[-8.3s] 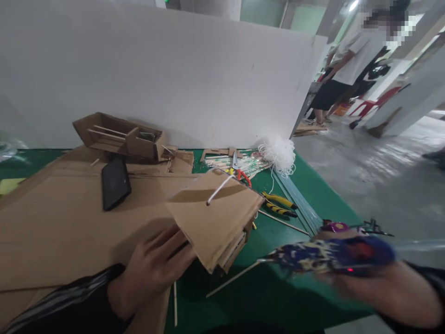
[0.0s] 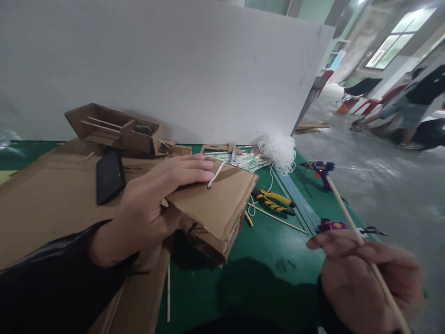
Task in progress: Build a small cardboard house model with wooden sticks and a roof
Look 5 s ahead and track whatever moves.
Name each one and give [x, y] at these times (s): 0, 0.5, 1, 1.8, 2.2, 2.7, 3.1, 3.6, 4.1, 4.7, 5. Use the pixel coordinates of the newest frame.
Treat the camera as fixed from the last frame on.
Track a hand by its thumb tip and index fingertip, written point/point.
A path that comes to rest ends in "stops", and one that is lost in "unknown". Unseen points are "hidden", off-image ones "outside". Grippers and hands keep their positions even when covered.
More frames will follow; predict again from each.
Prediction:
cardboard house model with roof: [212, 207] [211, 209] [216, 215] [216, 215] [218, 215] [218, 216] [218, 216] [218, 216] [221, 217] stops
long wooden stick: [365, 250] [279, 277] [282, 281] [279, 280] [281, 282] [281, 283] [282, 281] [280, 282] [284, 286] stops
left hand: [201, 201]/[214, 180] [206, 208]/[214, 185] [211, 216]/[217, 191] [214, 220]/[216, 191] [214, 220]/[215, 192] [214, 219]/[217, 192] [213, 218]/[218, 193] [212, 219]/[219, 190] [218, 227]/[220, 195] [215, 220]/[222, 198] [214, 219]/[221, 199]
right hand: [369, 264]/[364, 264] [310, 270]/[257, 287] [302, 267]/[256, 279] [314, 269]/[262, 283] [311, 267]/[261, 285] [316, 268]/[263, 284] [316, 266]/[264, 284] [309, 263]/[261, 287] [320, 273]/[267, 291] [315, 269]/[264, 286] [317, 268]/[267, 288]

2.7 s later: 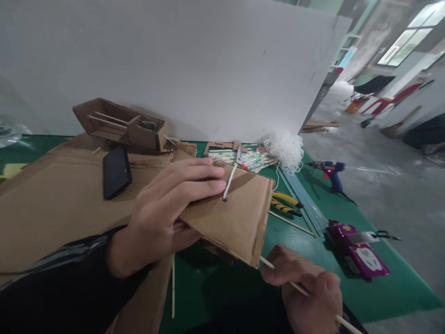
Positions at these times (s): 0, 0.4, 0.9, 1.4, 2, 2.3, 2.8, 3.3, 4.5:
long wooden stick: [298, 288] [299, 286] [298, 287] [302, 291] [300, 289] [302, 290] [303, 292] [304, 295] [306, 294]
left hand: [222, 216]/[227, 189] [221, 216]/[227, 190] [220, 217]/[229, 187] [226, 225]/[230, 191] [224, 218]/[232, 195] stops
right hand: [329, 271]/[272, 285] [329, 270]/[272, 286] [322, 267]/[269, 288] [333, 277]/[276, 293] [327, 272]/[272, 287] [330, 272]/[276, 290] [335, 275]/[277, 294] [335, 278]/[278, 296] [339, 276]/[283, 297]

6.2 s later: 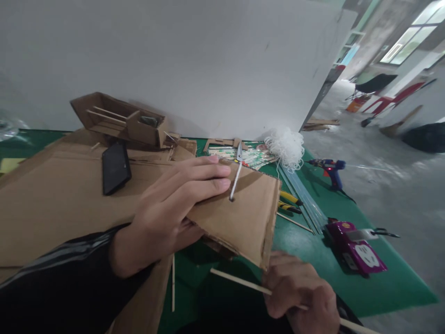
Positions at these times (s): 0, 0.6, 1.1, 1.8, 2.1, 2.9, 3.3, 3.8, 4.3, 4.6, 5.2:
cardboard house model with roof: [234, 212] [244, 222] [228, 213] stops
long wooden stick: [296, 302] [322, 296] [321, 296] [313, 299] [330, 289] [319, 296] [317, 292] [319, 304] [332, 314] [331, 299] [323, 295]
left hand: [225, 214]/[233, 188] [215, 219]/[226, 199] [217, 246]/[214, 252] [218, 240]/[215, 253] [214, 241]/[210, 266] stops
right hand: [327, 296]/[275, 328] [331, 277]/[301, 315] [320, 259]/[308, 322] [319, 261]/[302, 326] [308, 265]/[289, 283] [286, 263]/[272, 280] [285, 259]/[272, 279] [281, 274]/[268, 290] [291, 281]/[277, 293] [303, 265]/[282, 280] [289, 256]/[273, 275]

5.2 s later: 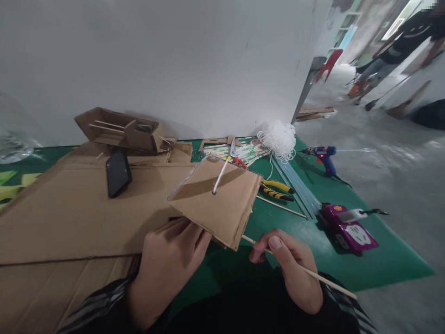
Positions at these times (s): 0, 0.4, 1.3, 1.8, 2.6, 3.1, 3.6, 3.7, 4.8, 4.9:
long wooden stick: [297, 265] [305, 261] [295, 255] stops
left hand: [202, 225]/[198, 249] [202, 225]/[198, 248] [200, 225]/[198, 250] [210, 233]/[208, 241] [207, 234]/[209, 238] [206, 234]/[209, 239] [205, 231]/[205, 243] [205, 231]/[206, 243] [198, 228]/[193, 257] [198, 229]/[193, 258]
right hand: [269, 235]/[255, 253] [296, 235]/[268, 256] [278, 227]/[257, 249] stops

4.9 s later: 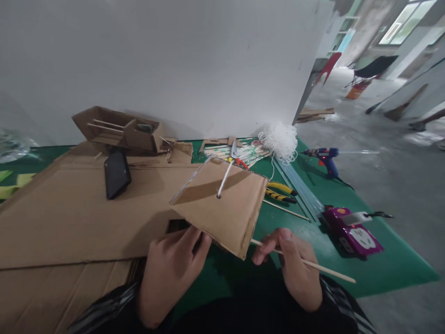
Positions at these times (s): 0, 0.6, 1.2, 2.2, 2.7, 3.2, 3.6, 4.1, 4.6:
long wooden stick: [301, 261] [295, 251] [292, 244] [293, 242] [295, 235] [296, 234] [281, 228] [282, 226] [287, 229]
left hand: [200, 233]/[195, 263] [203, 236]/[207, 249] [205, 234]/[204, 259] [208, 235]/[204, 259] [208, 236]/[204, 259] [206, 236]/[203, 260] [206, 236]/[203, 261] [209, 238]/[205, 251] [206, 235]/[211, 243]
right hand: [281, 230]/[260, 255] [281, 223]/[263, 248] [284, 218]/[263, 242] [271, 232]/[269, 236] [275, 230]/[270, 233] [281, 227]/[278, 235] [295, 219]/[292, 227] [288, 219]/[282, 227] [277, 223]/[265, 224]

